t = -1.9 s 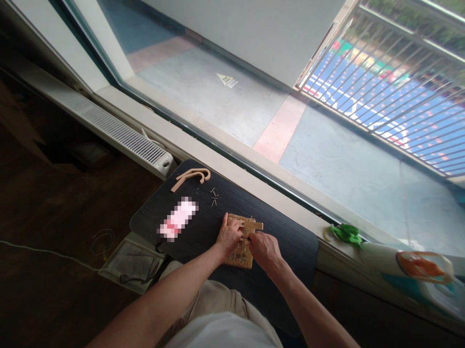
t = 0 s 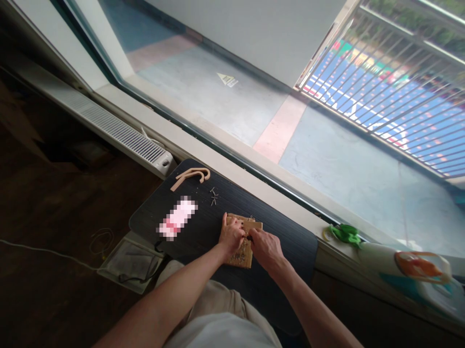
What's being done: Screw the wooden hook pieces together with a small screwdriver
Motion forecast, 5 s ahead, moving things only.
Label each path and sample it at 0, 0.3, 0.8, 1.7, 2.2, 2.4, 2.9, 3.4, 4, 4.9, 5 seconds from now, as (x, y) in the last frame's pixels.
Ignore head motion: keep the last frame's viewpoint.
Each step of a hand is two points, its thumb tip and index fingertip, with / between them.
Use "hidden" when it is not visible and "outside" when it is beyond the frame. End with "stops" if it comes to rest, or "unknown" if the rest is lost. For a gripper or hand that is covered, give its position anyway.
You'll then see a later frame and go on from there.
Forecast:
left hand: (245, 237)/(246, 238) (245, 237)/(246, 239) (245, 237)/(246, 238) (244, 237)/(246, 238) (244, 237)/(246, 239) (243, 236)/(246, 239) (243, 236)/(246, 239) (239, 235)/(245, 234) (227, 241)/(229, 233) (228, 236)/(225, 230) (229, 235)/(227, 229)

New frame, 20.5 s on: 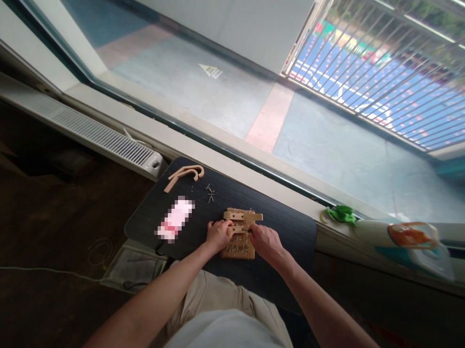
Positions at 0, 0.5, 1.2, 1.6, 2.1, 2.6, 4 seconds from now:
right hand: (253, 232)/(252, 233) (252, 233)/(251, 235) (252, 233)/(252, 234) (254, 234)/(250, 236) (256, 234)/(252, 234) (253, 234)/(251, 235) (244, 246)/(245, 247)

